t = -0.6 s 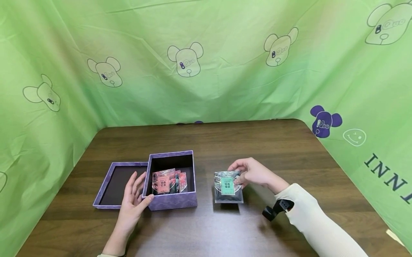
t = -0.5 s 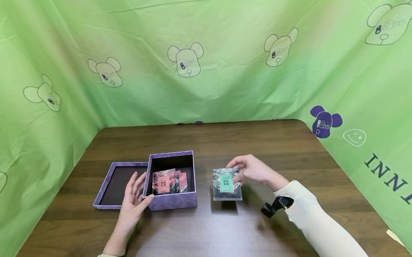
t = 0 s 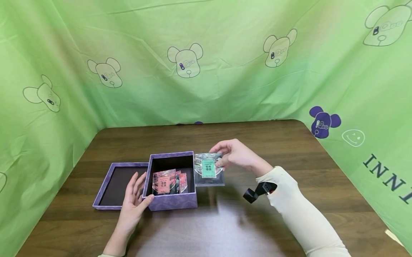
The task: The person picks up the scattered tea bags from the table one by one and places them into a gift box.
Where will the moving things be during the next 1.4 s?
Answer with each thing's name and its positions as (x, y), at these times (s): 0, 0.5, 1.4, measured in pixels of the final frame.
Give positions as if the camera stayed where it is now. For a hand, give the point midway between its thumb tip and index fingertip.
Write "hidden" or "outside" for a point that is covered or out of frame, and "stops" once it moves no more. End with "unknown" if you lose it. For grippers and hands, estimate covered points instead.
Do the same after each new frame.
tea bag with green label: (209, 169) (185, 166) hidden
right hand: (224, 160) (202, 157) unknown

